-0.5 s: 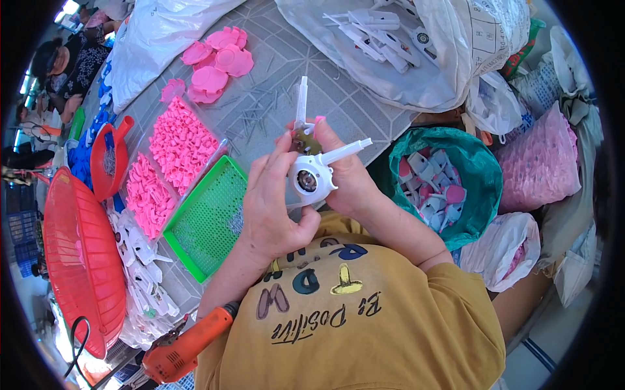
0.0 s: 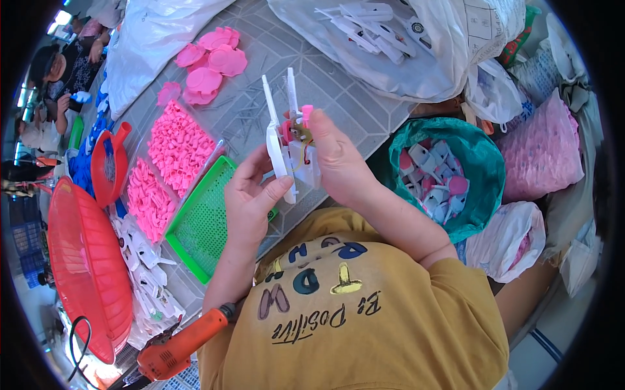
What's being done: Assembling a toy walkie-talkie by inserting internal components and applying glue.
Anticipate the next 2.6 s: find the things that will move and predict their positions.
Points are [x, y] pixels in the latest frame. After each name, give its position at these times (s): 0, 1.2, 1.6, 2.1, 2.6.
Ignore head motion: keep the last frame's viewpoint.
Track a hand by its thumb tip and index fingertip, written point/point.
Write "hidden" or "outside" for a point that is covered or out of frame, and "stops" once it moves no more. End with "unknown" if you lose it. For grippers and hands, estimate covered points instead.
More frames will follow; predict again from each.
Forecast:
white walkie-talkie front shell with round emblem: [278, 156] [280, 152] [287, 152] [292, 154] [307, 155]
white walkie-talkie back shell with components and pink buttons: [302, 144] [293, 151] [295, 152] [301, 153] [305, 157]
left hand: [289, 180]/[271, 142] [287, 178]/[279, 145] [298, 183]/[281, 145] [306, 185]/[282, 145] [315, 185]/[293, 152]
right hand: [319, 106]/[289, 119] [296, 110]/[278, 131] [307, 122]/[283, 139] [311, 131]/[285, 128] [326, 127]/[288, 116]

